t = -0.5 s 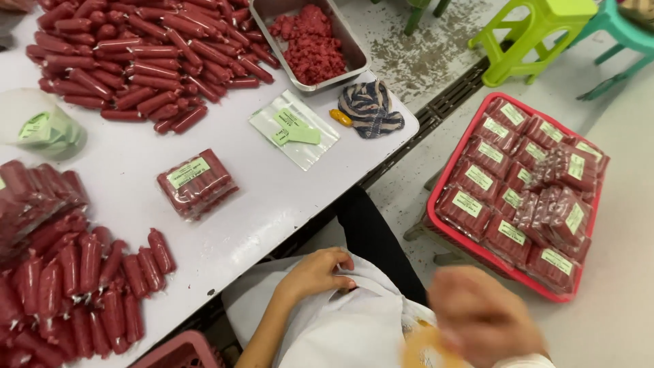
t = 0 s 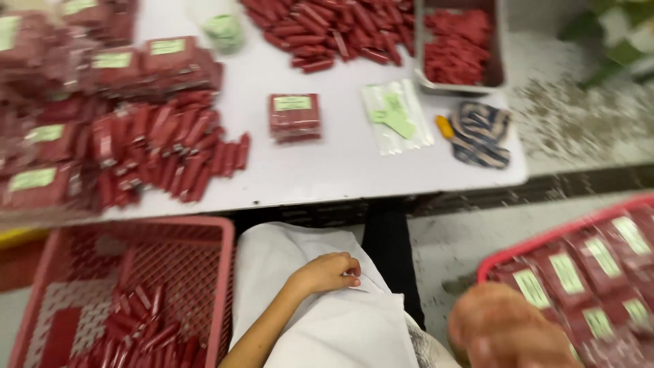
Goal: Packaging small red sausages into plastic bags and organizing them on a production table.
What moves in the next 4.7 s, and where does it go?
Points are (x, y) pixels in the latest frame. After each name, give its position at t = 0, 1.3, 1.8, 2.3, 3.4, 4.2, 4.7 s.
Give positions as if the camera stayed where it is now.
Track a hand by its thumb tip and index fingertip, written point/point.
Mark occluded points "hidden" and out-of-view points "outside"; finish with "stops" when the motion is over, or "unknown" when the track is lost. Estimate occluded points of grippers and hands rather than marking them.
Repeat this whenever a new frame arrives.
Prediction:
clear plastic bag: hidden hidden (394, 119) (413, 146) (75, 260) (169, 243) (173, 242)
left hand: (357, 283)/(355, 280) (191, 170)/(176, 156) (368, 175)/(374, 169) (397, 153)/(400, 142) (110, 286)/(109, 284) (203, 263)/(198, 258) (201, 267)/(198, 263)
right hand: outside/(478, 358) (292, 188)/(291, 186) (395, 149)/(396, 147) (437, 151)/(431, 151) (233, 163)/(223, 162) (232, 158)/(223, 152) (201, 162)/(216, 148)

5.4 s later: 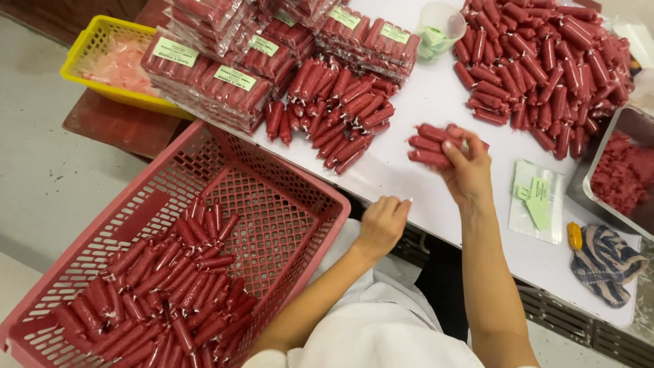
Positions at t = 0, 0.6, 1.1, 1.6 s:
clear plastic bag: (382, 180) (383, 189) (413, 186) (426, 194)
bunch of small red sausages: (436, 146) (458, 166) (477, 184) (444, 209)
left hand: (407, 204)/(407, 203) (404, 217)/(408, 213) (447, 210)/(451, 209) (434, 192)/(439, 193)
right hand: (439, 138)/(448, 127) (352, 108)/(350, 100) (510, 186)/(513, 179) (462, 228)/(473, 224)

